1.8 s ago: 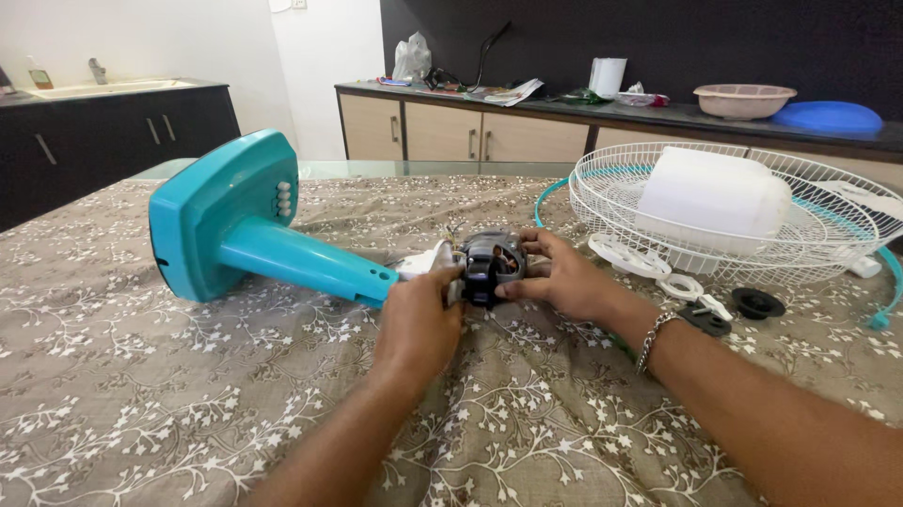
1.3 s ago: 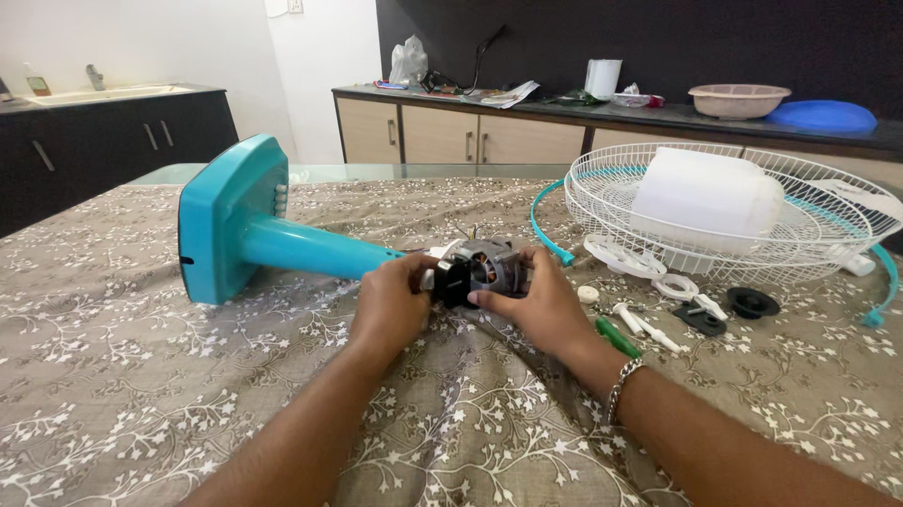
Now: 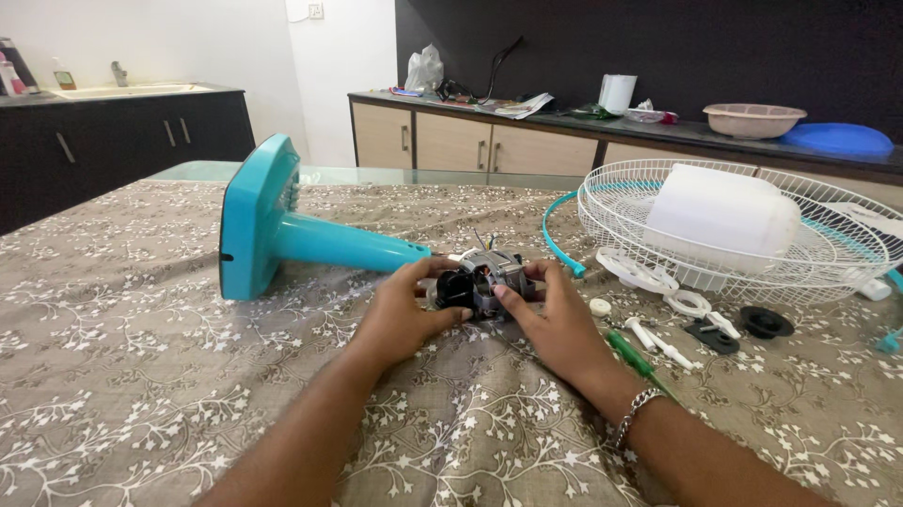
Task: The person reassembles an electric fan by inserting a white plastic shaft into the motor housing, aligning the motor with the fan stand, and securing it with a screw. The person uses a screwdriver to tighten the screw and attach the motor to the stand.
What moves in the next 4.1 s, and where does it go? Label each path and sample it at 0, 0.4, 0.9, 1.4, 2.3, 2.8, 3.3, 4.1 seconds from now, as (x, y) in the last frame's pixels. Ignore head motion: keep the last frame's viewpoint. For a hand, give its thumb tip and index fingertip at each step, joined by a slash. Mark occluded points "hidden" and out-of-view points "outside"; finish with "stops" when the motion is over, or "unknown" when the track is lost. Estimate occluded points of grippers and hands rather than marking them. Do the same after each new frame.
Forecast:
white plastic shaft: (672, 352) (672, 352) (672, 352) (672, 352) (658, 334) (595, 289) (567, 261) (511, 324)
small white plastic gear: (600, 306) (600, 306) (600, 306) (600, 306) (600, 306) (564, 300) (522, 293) hidden
left hand: (468, 318)/(456, 264) (452, 311)/(440, 270) (452, 289)/(435, 264) (446, 283)/(425, 262) (456, 303)/(431, 275) (461, 311)/(428, 275) (519, 319)/(510, 263) (492, 367)/(476, 353)
right hand: (498, 290)/(525, 270) (576, 262)/(587, 262) (633, 296)/(639, 293) (649, 307)/(653, 314) (676, 348)/(680, 345) (586, 311)/(600, 295) (525, 280)/(539, 289) (508, 346)/(524, 346)

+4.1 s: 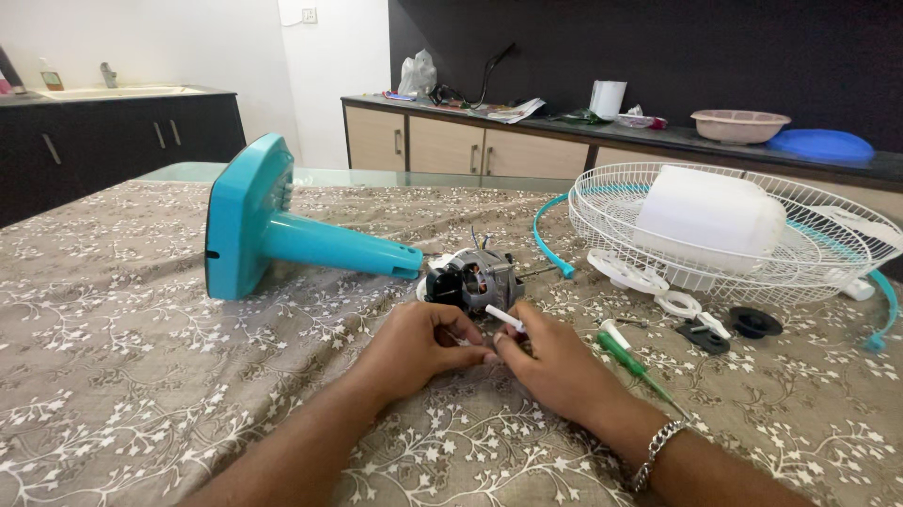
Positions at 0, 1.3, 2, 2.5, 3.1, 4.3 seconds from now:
white plastic shaft: (505, 318) (486, 281) (492, 283) (505, 292) stops
left hand: (487, 361)/(470, 347) (488, 291)/(472, 254) (495, 297)/(482, 270) (494, 293)/(503, 279) (487, 283)/(491, 280) (494, 287)/(496, 282)
right hand: (503, 340)/(518, 341) (518, 296)/(508, 288) (518, 294)/(510, 290) (542, 273)/(531, 333) (658, 251)/(670, 273) (630, 297)/(642, 300)

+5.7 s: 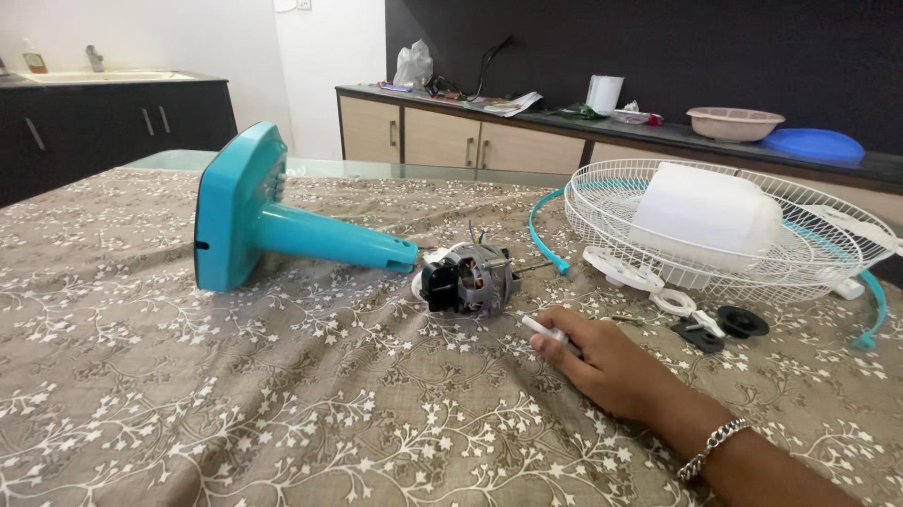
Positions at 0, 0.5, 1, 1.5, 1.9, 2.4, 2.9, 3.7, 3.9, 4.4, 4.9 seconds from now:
electric fan motor: (468, 279) (468, 279) (468, 279) (468, 279) (468, 279) (480, 261) (478, 265) (477, 269) (476, 271) (477, 268) (493, 278)
white plastic shaft: (547, 332) (548, 341) (549, 339) (529, 336) (472, 288) (462, 277) (455, 284) stops
small white plastic gear: (559, 338) (554, 344) (555, 342) (535, 339) (482, 291) (462, 277) (455, 284) hidden hidden hidden hidden
left hand: (515, 485)/(519, 435) (499, 485)/(502, 421) (475, 468)/(481, 406) (487, 498)/(500, 437) (427, 273)/(407, 241) (444, 282)/(443, 264) (429, 264)/(439, 264) (427, 280)/(424, 258) (428, 283)/(426, 257) (464, 294)/(438, 256) (466, 295)/(443, 262)
right hand: (538, 338)/(539, 336) (527, 356)/(536, 341) (530, 355)/(533, 341) (534, 351)/(519, 322) (493, 302)/(488, 292) (474, 296)/(474, 284) (462, 300)/(463, 293) (464, 301)/(460, 289) (459, 296)/(459, 285) (472, 307)/(486, 291) (629, 279)/(628, 272)

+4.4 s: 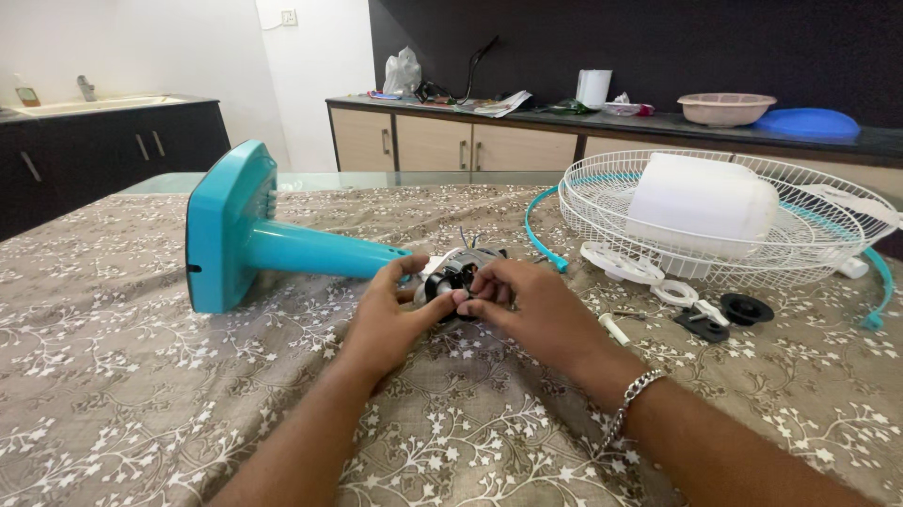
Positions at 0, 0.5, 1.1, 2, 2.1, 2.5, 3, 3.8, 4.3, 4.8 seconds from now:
electric fan motor: (460, 275) (475, 283) (478, 285) (457, 294) (457, 294) (457, 294) (457, 294) (457, 294) (471, 292) (472, 291)
black plastic cover plate: (701, 325) (701, 325) (703, 325) (498, 291) (477, 287) (449, 278) (446, 298) (441, 302) stops
left hand: (455, 298)/(427, 261) (457, 300)/(432, 266) (434, 276)/(411, 254) (464, 293)/(458, 256) (464, 296)/(458, 263) (439, 295)/(441, 273) (439, 312)/(433, 267) (443, 314)/(432, 283) (446, 312)/(444, 271) (443, 303)/(439, 270)
right hand: (463, 311)/(477, 294) (621, 271)/(620, 263) (700, 349)/(719, 323) (527, 301)/(517, 292) (506, 296)/(496, 285) (477, 264)/(466, 281) (462, 288)/(453, 270) (477, 298)/(474, 286) (498, 263)/(505, 256) (600, 269)/(597, 261)

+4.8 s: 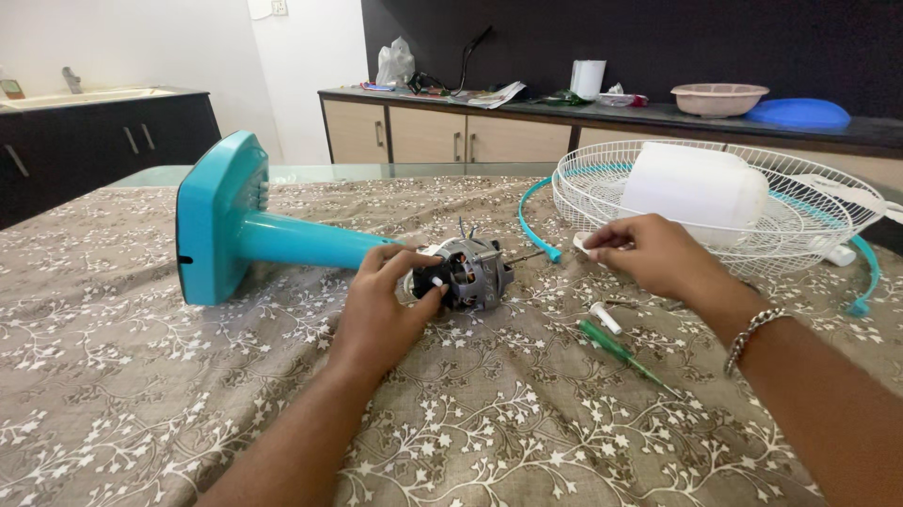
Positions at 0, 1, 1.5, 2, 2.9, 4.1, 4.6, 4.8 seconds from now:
small metal screw: hidden (583, 301) (480, 261) (449, 282) hidden hidden hidden hidden
left hand: (438, 291)/(433, 258) (447, 294)/(444, 264) (436, 306)/(446, 267) (441, 323)/(445, 265) (440, 324)/(446, 266) (437, 323)/(447, 266) (442, 320)/(448, 265) (445, 326)/(449, 266)
right hand: (593, 257)/(590, 250) (579, 303)/(582, 301) (498, 261)/(494, 253) (462, 283)/(451, 280) (440, 319)/(443, 308) (441, 313)/(440, 304) (440, 311)/(453, 306) (486, 298)/(507, 304)

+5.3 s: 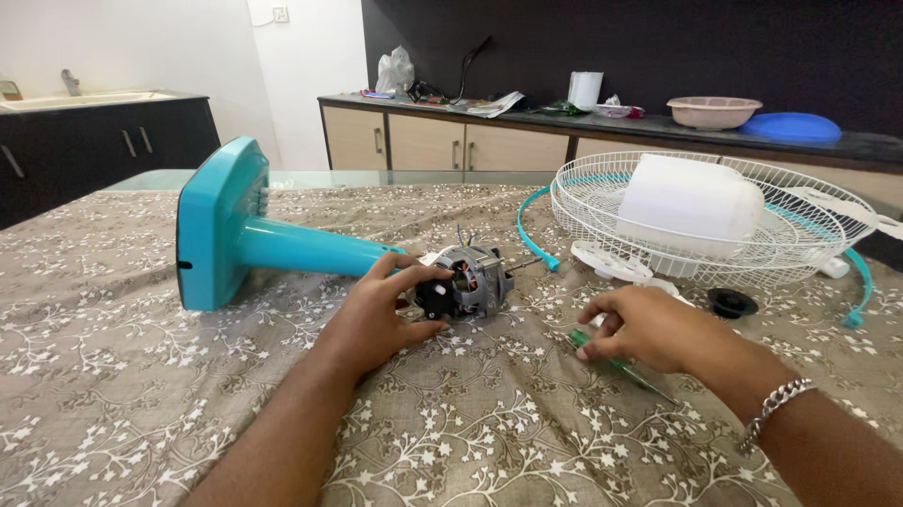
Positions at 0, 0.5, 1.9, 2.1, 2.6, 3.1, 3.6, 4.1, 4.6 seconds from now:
green-handled screwdriver: (617, 362) (427, 258) (478, 363) (481, 362) (445, 331) stops
right hand: (570, 353)/(580, 328) (458, 266)/(441, 265) (451, 340)/(454, 357) (450, 336)/(457, 347) (454, 341)/(460, 339) (450, 335)/(462, 328) (451, 337)/(461, 338) (446, 327)/(462, 358) (452, 336)/(458, 333)

